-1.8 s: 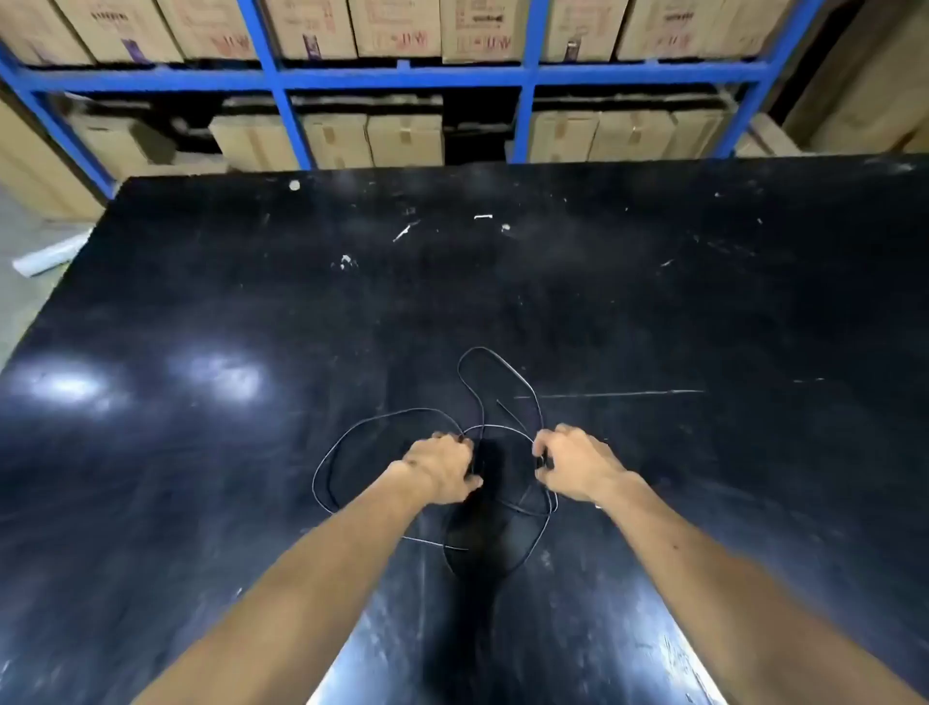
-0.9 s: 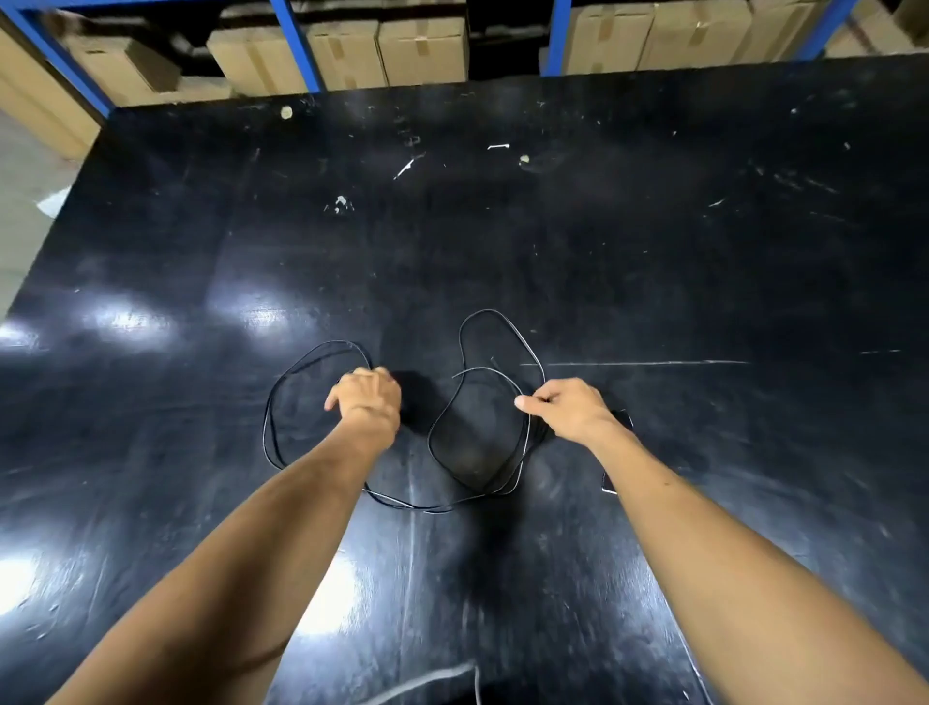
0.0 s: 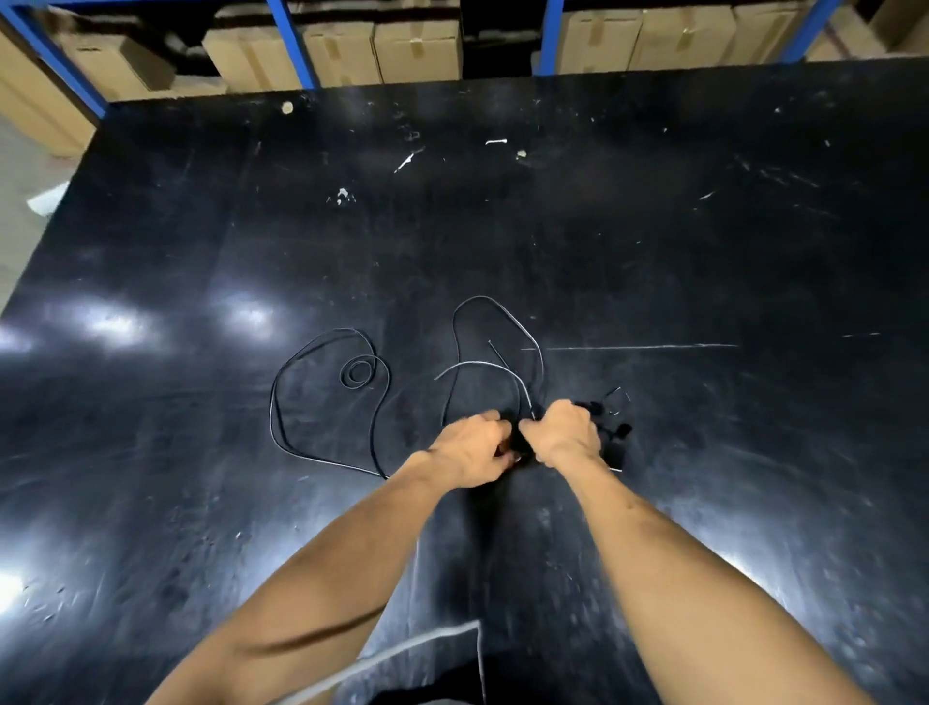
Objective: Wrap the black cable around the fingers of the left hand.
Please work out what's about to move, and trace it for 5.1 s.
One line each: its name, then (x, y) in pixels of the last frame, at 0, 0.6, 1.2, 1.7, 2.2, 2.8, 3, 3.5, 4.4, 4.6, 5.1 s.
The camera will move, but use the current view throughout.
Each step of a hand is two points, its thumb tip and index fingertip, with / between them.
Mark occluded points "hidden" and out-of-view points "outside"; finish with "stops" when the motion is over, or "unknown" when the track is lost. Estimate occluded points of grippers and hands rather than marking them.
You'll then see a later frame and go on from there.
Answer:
black cable: (443, 407) (458, 425) (427, 412) (493, 397) (479, 438) (510, 437) (526, 419) (500, 434) (501, 407) (483, 429) (461, 404)
left hand: (513, 452)/(498, 449) (415, 219)/(500, 222) (412, 109)/(467, 142) outside/(600, 1) unknown
right hand: (524, 423)/(536, 429) (502, 397)/(496, 383) (469, 396)/(466, 392) (542, 340)/(522, 362) (541, 311)/(545, 374) (621, 60)/(581, 144) (545, 237)/(515, 312) (517, 204)/(569, 282) (483, 203)/(485, 326) (513, 243)/(548, 255) (536, 106)/(500, 119)

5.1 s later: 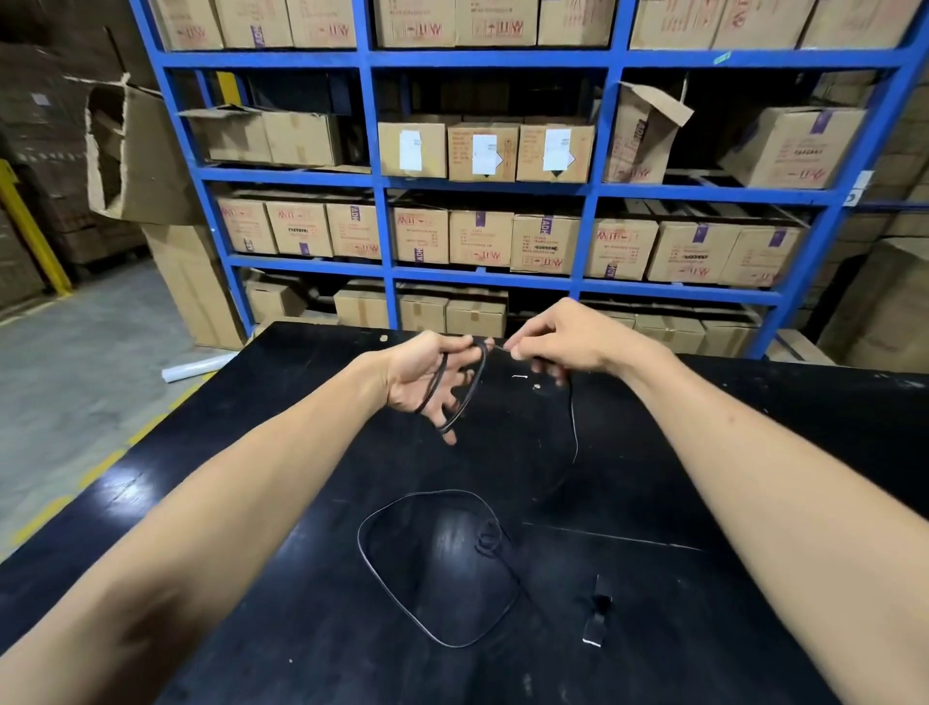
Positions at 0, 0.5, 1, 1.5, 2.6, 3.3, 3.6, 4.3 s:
black cable: (472, 487) (479, 398) (499, 439) (456, 368) (463, 319) (453, 273) (474, 394) (467, 314)
left hand: (478, 344)/(508, 359) (451, 254)/(487, 245) (509, 386)/(542, 404) (446, 315)/(470, 321) (451, 272)/(481, 266) (452, 216)/(490, 208) (503, 355)/(529, 380) (491, 269)/(530, 269)
right hand: (519, 352)/(506, 354) (491, 396)/(508, 449) (547, 332)/(556, 365) (528, 347)/(513, 365) (496, 356)/(490, 379) (516, 376)/(517, 399) (528, 309)/(549, 327) (509, 376)/(525, 418)

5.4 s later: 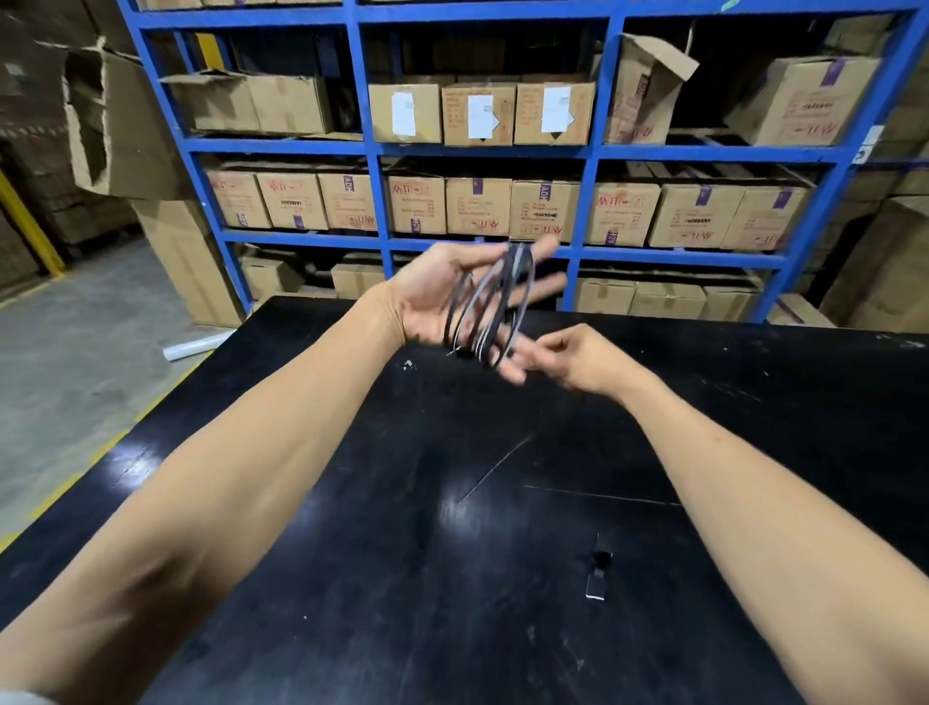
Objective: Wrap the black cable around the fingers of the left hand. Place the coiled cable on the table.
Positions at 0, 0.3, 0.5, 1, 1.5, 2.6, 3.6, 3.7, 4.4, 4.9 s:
black cable: (489, 308) (475, 374) (455, 336) (476, 268) (491, 367) (513, 297) (558, 317) (563, 317) (556, 368) (578, 419)
left hand: (521, 260)/(563, 265) (505, 338)/(528, 362) (465, 293)/(489, 311) (474, 226)/(507, 215) (511, 319)/(538, 351) (496, 252)/(525, 262) (545, 275)/(555, 276) (546, 276)/(562, 280) (549, 327)/(560, 324) (565, 382)/(568, 386)
right hand: (510, 356)/(515, 367) (529, 322)/(543, 316) (523, 296)/(521, 305) (496, 369)/(485, 383) (536, 301)/(535, 307) (517, 288)/(515, 285) (582, 281)/(571, 274) (590, 279)/(579, 272) (560, 343)/(562, 340) (594, 384)/(588, 386)

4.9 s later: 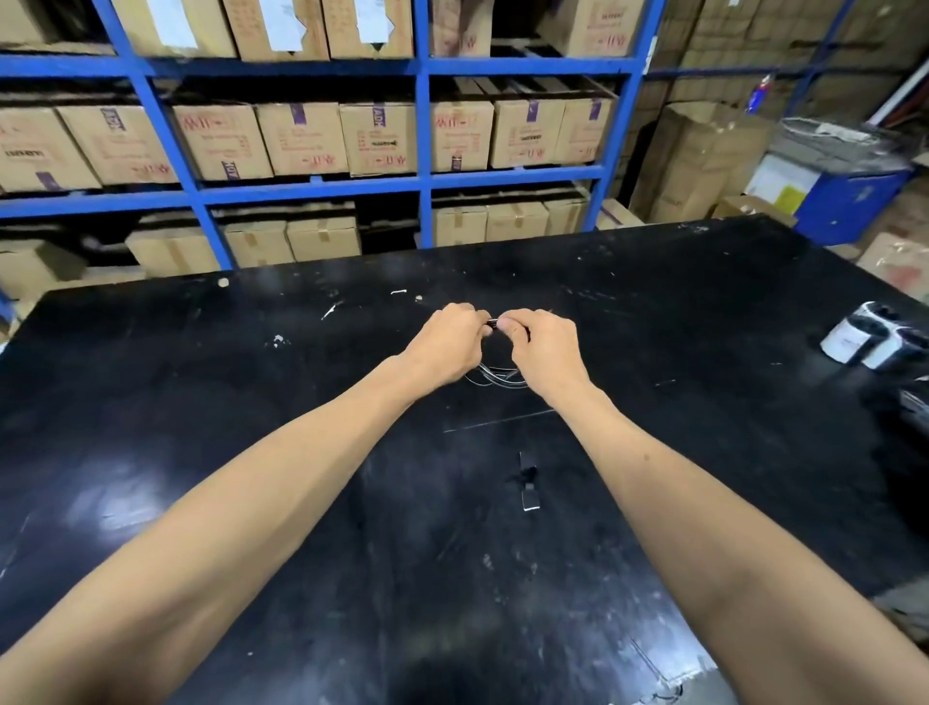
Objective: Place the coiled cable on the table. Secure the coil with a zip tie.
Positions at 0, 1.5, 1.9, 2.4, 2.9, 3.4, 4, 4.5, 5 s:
black cable: (499, 360) (498, 402) (513, 382) (537, 386) (543, 391) (540, 387) (518, 357) (529, 365) (508, 365)
black tie strap with white tip: (530, 496) (527, 440) (530, 384) (536, 347) (539, 350) (543, 359) (520, 332) (519, 390) (516, 389)
left hand: (480, 327)/(481, 330) (466, 390)/(470, 397) (481, 369)/(482, 385) (521, 363)/(516, 380) (518, 367)/(520, 379) (519, 362)/(530, 360) (484, 349)/(495, 338) (515, 340)/(524, 329) (502, 344)/(504, 345)
right hand: (508, 323)/(501, 325) (542, 439)/(540, 423) (540, 396)/(542, 388) (542, 355)/(542, 354) (544, 358)/(554, 357) (544, 366)/(550, 362) (537, 375)/(521, 355) (534, 336)/(542, 334) (522, 339)/(519, 331)

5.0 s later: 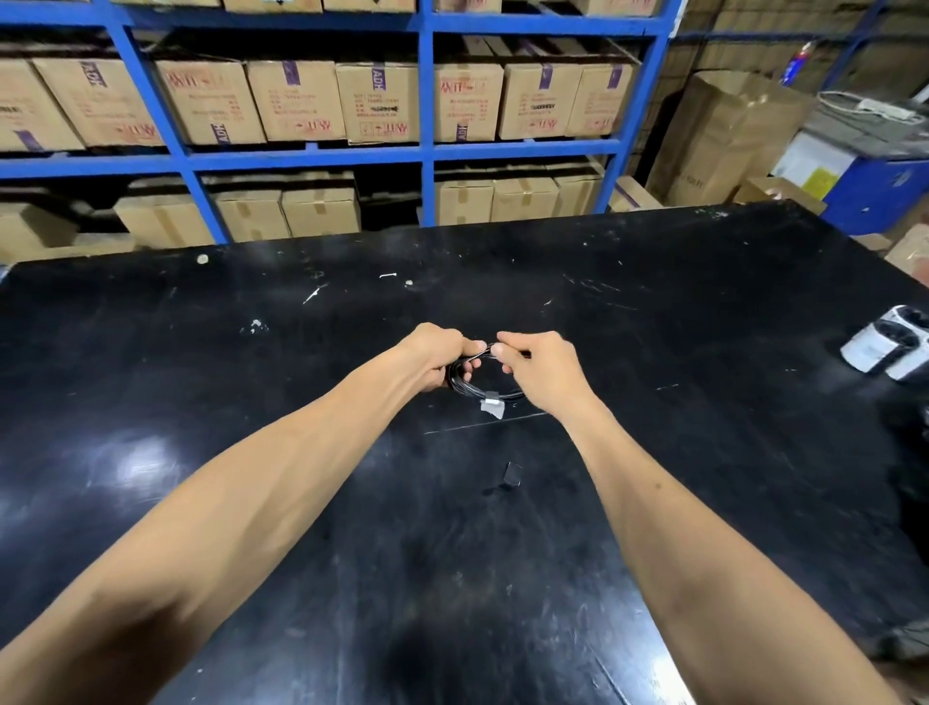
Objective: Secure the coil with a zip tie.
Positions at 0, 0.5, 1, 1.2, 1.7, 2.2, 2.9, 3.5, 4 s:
black cable: (486, 375) (489, 377) (482, 395) (480, 390) (492, 356) (510, 356) (503, 368) (495, 370) (494, 385)
black tie strap with white tip: (492, 404) (487, 401) (474, 422) (473, 415) (486, 379) (511, 389) (513, 392) (500, 400) (484, 412)
black tie strap: (504, 480) (504, 480) (509, 473) (514, 432) (503, 364) (513, 335) (518, 339) (505, 332) (506, 346)
left hand: (480, 351)/(481, 354) (474, 360)/(479, 356) (457, 381)/(461, 380) (456, 373)/(460, 370) (467, 335)/(471, 329) (496, 345)/(501, 332) (498, 360)/(506, 338) (488, 355)/(498, 334) (483, 368)/(497, 350)
right hand: (503, 348)/(501, 336) (497, 349)/(491, 355) (504, 486)/(515, 486) (523, 446)/(528, 446) (509, 374)/(518, 377) (524, 326)/(508, 339) (519, 347)/(528, 350) (517, 340)/(515, 341) (513, 347)/(518, 346)

